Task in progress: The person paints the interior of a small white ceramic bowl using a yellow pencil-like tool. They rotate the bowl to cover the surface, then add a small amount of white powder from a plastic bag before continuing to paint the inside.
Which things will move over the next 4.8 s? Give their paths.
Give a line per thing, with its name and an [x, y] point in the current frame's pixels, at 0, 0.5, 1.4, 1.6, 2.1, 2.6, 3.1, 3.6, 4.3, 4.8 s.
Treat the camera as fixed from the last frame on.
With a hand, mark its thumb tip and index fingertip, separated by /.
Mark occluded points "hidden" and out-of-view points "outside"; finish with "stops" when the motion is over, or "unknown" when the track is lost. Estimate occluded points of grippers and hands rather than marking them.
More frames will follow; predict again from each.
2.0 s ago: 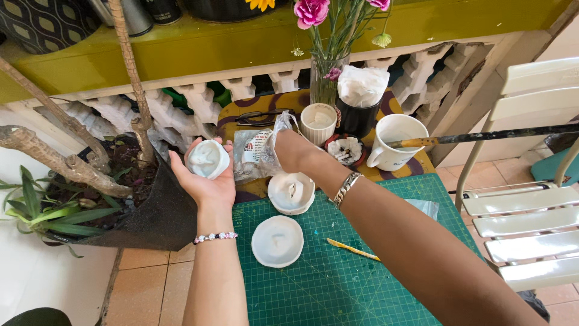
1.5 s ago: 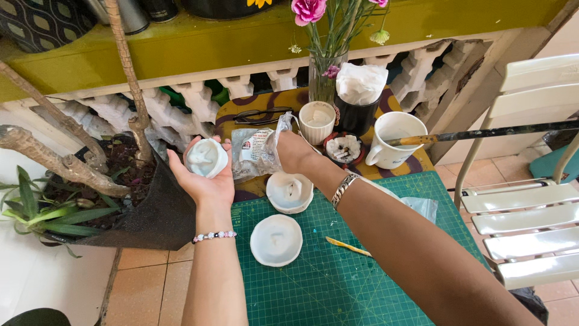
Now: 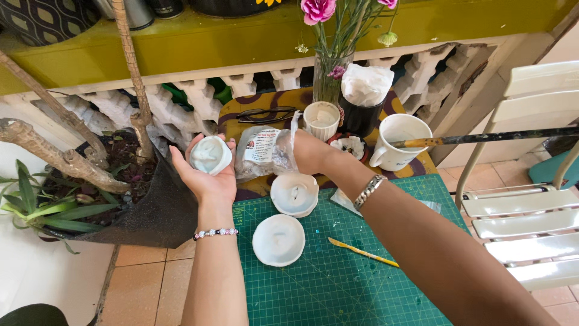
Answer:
small white clay bowl with raised figure inside: [210, 155] [212, 154] [303, 180] [351, 243] [358, 258] [355, 253] [349, 245] [340, 238] [365, 250] [369, 256]
clear plastic bag of clay with printed label: [265, 150] [267, 148] [277, 155] stops
left hand: [171, 146]/[198, 137] [173, 143]/[200, 135] [271, 153]/[301, 147] [328, 207]/[356, 215] [332, 217]/[368, 227] [330, 210]/[366, 225] [322, 205]/[358, 217] [313, 200]/[347, 208] [343, 215]/[378, 223] [348, 219]/[383, 227]
right hand: [275, 161]/[284, 162] [289, 156]/[298, 157] [386, 249]/[381, 245] [385, 254]/[382, 248] [405, 247]/[396, 244] [404, 241]/[402, 244] [394, 241]/[389, 236] [378, 240]/[377, 237] [384, 248]/[387, 239] [379, 248]/[378, 243]

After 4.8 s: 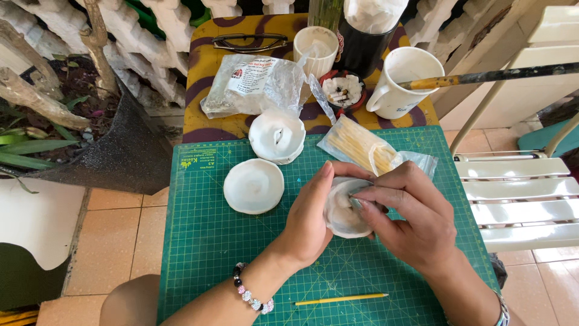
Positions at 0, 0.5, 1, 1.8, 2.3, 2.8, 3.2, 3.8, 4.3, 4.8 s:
long black and yellow paintbrush: [489, 76] [489, 76] [489, 76] [489, 76] [489, 76] [520, 77] [526, 89] [475, 173] stops
left hand: [329, 166]/[368, 178] [327, 164]/[366, 177] [321, 157]/[358, 169] [339, 164]/[377, 182] [338, 163]/[370, 180] [330, 158]/[366, 180] [328, 157]/[364, 180] [322, 150]/[370, 175] [324, 151]/[371, 173] [325, 152]/[358, 172]
right hand: [361, 199]/[361, 194] [346, 224]/[348, 201] [349, 222]/[346, 188] [361, 199]/[360, 190] [385, 191]/[367, 182] [456, 75]/[455, 80] outside/[545, 93] [527, 158]/[504, 168] [522, 156]/[500, 168] [533, 156]/[507, 167]

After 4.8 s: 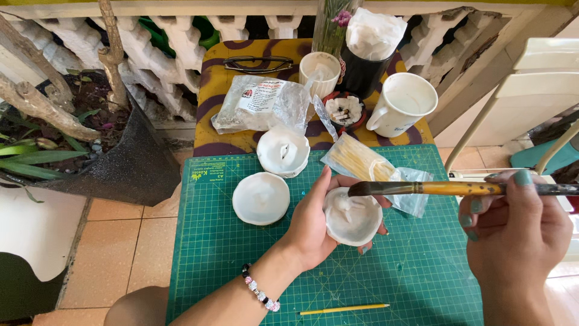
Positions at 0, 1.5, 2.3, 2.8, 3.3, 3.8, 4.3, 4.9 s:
small white clay bowl with raised figure inside: [353, 216] [352, 217] [352, 217] [352, 217] [352, 216] [341, 206] [334, 201] [333, 200]
long black and yellow paintbrush: [469, 188] [472, 193] [473, 191] [472, 192] [473, 193] [508, 91] [489, 109] [489, 109]
left hand: [330, 168]/[361, 187] [330, 168]/[361, 189] [328, 168]/[361, 189] [329, 168]/[364, 188] [328, 168]/[364, 189] [317, 161]/[356, 183] [307, 159]/[345, 175] [305, 158]/[344, 174]
right hand: [521, 175]/[498, 184] [524, 179]/[496, 189] [526, 178]/[503, 187] [520, 177]/[500, 187] [520, 178]/[500, 187] [497, 75]/[475, 100] [430, 186]/[421, 184] [357, 228]/[366, 220]

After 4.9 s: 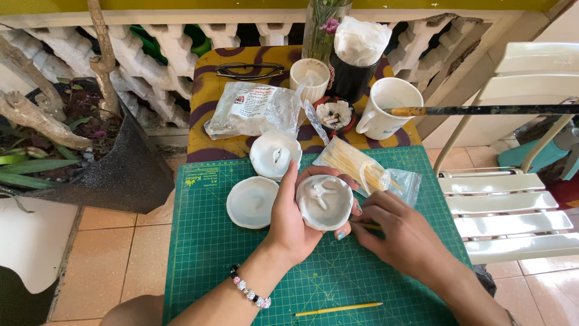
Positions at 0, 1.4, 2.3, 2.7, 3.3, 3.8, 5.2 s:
small white clay bowl with raised figure inside: [325, 202] [326, 198] [335, 195] [327, 196] [332, 202] stops
yellow sculpting tool with flat blade tip: [365, 225] [347, 241] [392, 189] [403, 199] [383, 202] [374, 200] [374, 200]
left hand: [297, 161]/[335, 176] [306, 176]/[341, 170] [317, 174]/[335, 163] [308, 172]/[333, 167] [318, 174]/[342, 172] stops
right hand: [350, 229]/[359, 220] [367, 236]/[367, 218] [402, 189]/[381, 172] [379, 204]/[369, 205] [378, 200]/[370, 199] [367, 198]/[360, 200] [365, 198]/[358, 204]

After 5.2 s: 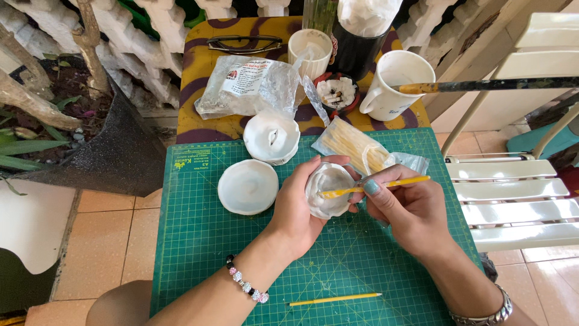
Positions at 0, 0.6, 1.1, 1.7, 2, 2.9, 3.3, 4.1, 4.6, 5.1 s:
left hand: [318, 160]/[345, 157] [318, 159]/[346, 158] [319, 159]/[349, 159] [320, 160]/[351, 159] [320, 160]/[350, 159] [321, 161]/[352, 162] [321, 162]/[352, 161] [326, 162]/[357, 161] [326, 162]/[356, 158] [324, 160]/[354, 157]
right hand: [365, 184]/[358, 190] [371, 184]/[363, 190] [370, 179]/[366, 185] [373, 185]/[368, 190] [373, 184]/[369, 186] [372, 185]/[367, 190] [370, 173]/[367, 186] [376, 178]/[376, 192] [376, 171]/[381, 192] [375, 175]/[369, 180]

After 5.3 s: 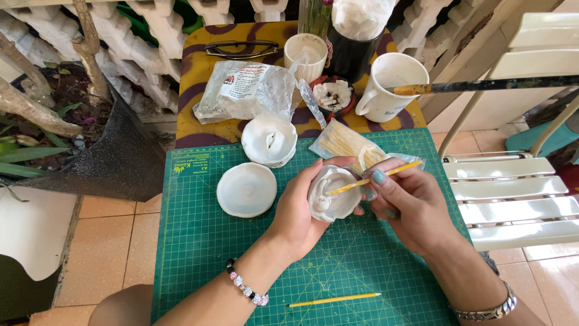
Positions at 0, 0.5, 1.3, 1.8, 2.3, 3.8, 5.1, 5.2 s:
small white clay bowl with raised figure inside: [335, 193] [327, 180] [321, 176] [322, 178] [324, 180] [328, 182] [351, 208] [345, 209]
yellow sculpting tool with flat blade tip: [373, 178] [396, 198] [381, 215] [382, 210] [384, 218] [389, 214] [431, 171] [427, 176]
left hand: [321, 163]/[351, 159] [293, 156]/[324, 155] [295, 160]/[312, 151] [297, 159]/[316, 153] [300, 162]/[317, 156] [302, 162]/[323, 157] [324, 163]/[378, 176] [326, 163]/[376, 212]
right hand: [377, 175]/[368, 178] [392, 195]/[397, 196] [376, 218]/[381, 214] [379, 212]/[384, 210] [377, 219]/[383, 217] [385, 215]/[387, 214] [453, 163]/[437, 171] [440, 173]/[434, 179]

